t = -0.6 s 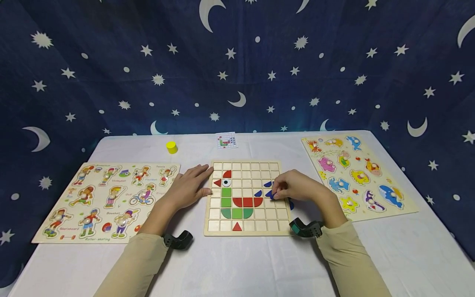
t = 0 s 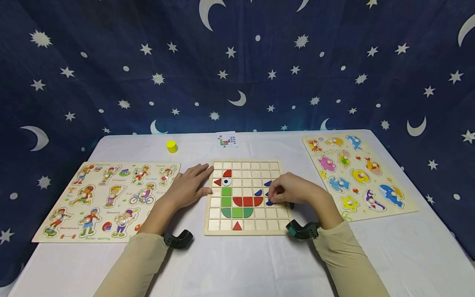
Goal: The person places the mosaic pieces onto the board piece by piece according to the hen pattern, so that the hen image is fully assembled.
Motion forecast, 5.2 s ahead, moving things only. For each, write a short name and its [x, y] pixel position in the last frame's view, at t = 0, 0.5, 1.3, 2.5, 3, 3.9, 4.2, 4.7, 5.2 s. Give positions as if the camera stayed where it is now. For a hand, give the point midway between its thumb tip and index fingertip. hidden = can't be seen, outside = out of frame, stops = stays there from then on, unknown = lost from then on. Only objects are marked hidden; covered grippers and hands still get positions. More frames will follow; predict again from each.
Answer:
blue half-round mosaic piece: hidden hidden [290, 196] [291, 193] [292, 192] [280, 198] [279, 201] stops
right hand: [273, 202] [272, 203] [282, 192] [294, 193] [295, 195] [286, 201] [286, 204] stops

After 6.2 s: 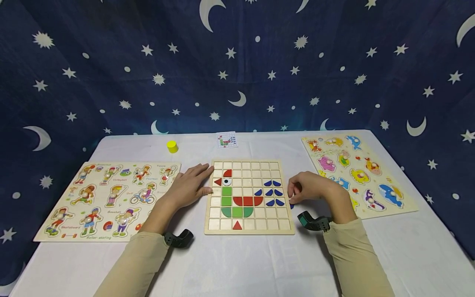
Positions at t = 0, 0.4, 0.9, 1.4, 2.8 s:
right hand: [294, 201] [294, 201] [296, 198] [298, 202] [288, 213]

